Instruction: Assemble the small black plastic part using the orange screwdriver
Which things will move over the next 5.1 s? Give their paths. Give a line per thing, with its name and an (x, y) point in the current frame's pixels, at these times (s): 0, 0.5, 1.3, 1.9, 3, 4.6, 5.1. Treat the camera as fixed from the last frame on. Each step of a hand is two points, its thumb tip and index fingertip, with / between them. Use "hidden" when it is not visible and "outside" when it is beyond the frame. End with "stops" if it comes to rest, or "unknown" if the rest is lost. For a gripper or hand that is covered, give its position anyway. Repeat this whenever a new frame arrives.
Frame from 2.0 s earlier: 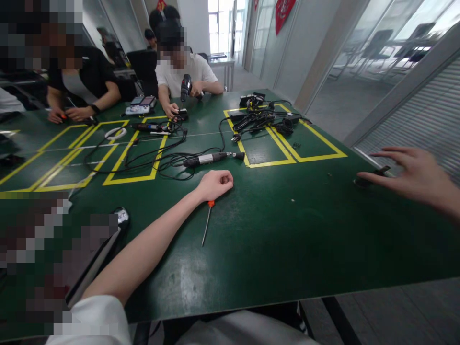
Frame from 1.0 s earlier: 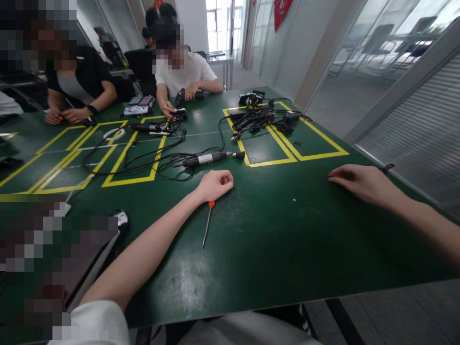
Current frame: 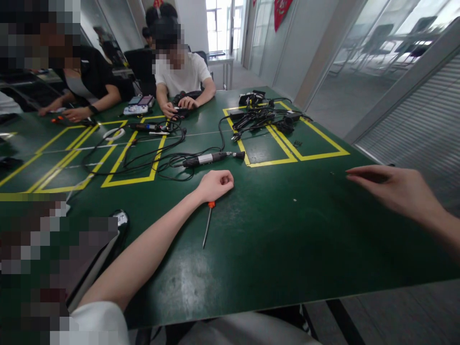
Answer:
right hand: (348, 176)/(346, 178) (381, 172)/(378, 177) (373, 179)/(371, 180) (376, 178)/(378, 179) (376, 178)/(377, 177) unknown

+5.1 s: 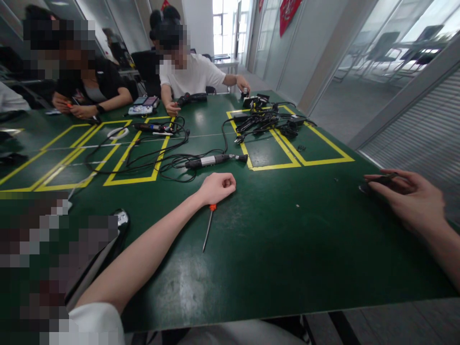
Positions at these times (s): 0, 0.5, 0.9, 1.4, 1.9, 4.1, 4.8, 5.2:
right hand: (362, 183)/(378, 175) (348, 178)/(348, 177) (340, 179)/(336, 182) (338, 178)/(338, 182) (333, 180)/(338, 184) (381, 182)/(382, 182) (375, 181)/(378, 186) (377, 186)/(377, 184)

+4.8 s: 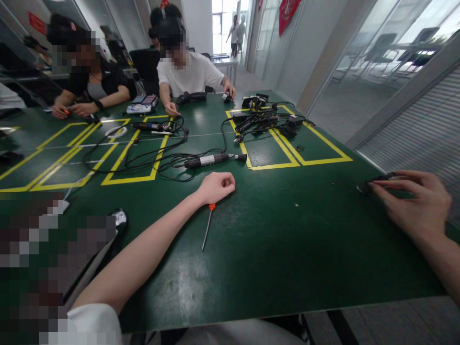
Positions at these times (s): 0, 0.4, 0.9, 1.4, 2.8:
right hand: (372, 181)/(376, 185) (375, 186)/(375, 184) (376, 186)/(375, 183) (373, 185)/(374, 183) (346, 183)/(341, 184)

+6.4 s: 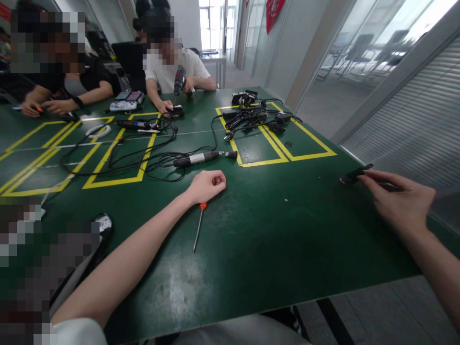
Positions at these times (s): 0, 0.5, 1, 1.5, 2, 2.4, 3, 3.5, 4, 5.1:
right hand: (360, 179)/(359, 176) (362, 179)/(365, 177) (366, 174)/(367, 176) (357, 176)/(360, 183) (353, 180)/(354, 180) (355, 179)/(355, 179) (353, 179)/(362, 178) (344, 175)/(375, 170) (347, 172)/(366, 168) (353, 168)/(367, 157)

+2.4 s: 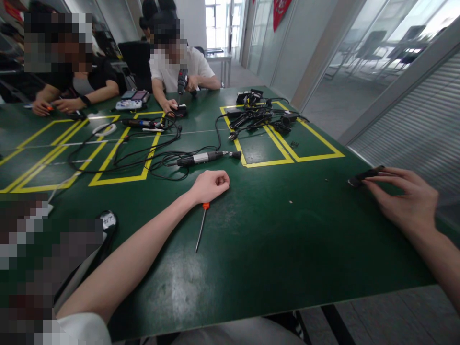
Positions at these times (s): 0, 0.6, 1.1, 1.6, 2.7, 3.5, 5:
right hand: (364, 181)/(364, 181) (361, 182)/(371, 181) (352, 177)/(386, 172) (355, 174)/(376, 170) (362, 170)/(378, 159) (326, 180)/(324, 182) (358, 182)/(354, 180)

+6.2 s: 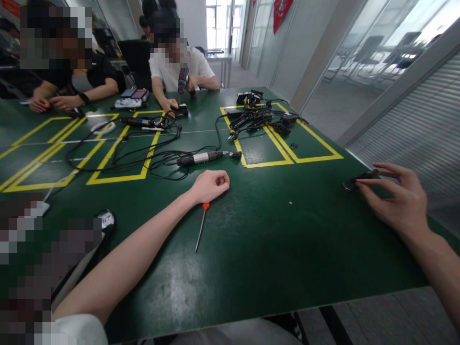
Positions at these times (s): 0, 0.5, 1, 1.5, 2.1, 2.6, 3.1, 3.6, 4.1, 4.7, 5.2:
orange and black screwdriver: (205, 210) (205, 210) (205, 210) (205, 210) (205, 210) (205, 210) (200, 205) (197, 202) (215, 198) (236, 175) (232, 178)
small black plastic part: (357, 180) (357, 180) (357, 180) (357, 180) (358, 180) (335, 206) (233, 208) (229, 211) stops
left hand: (225, 185)/(226, 188) (226, 186)/(226, 189) (226, 185)/(226, 189) (226, 186)/(227, 188) (226, 186)/(226, 188) (225, 185)/(226, 188) (229, 177)/(219, 183) (227, 145)/(210, 159) (210, 112)/(216, 139) (218, 217)/(222, 211) (220, 217)/(226, 209)
right hand: (358, 183)/(357, 185) (358, 183)/(358, 185) (357, 183)/(360, 185) (355, 184)/(362, 188) (350, 184)/(374, 172) (330, 210)/(334, 198) (232, 220)/(226, 206) (231, 188)/(231, 180) (208, 214)/(204, 188) (230, 195)/(229, 183) (228, 194)/(226, 183)

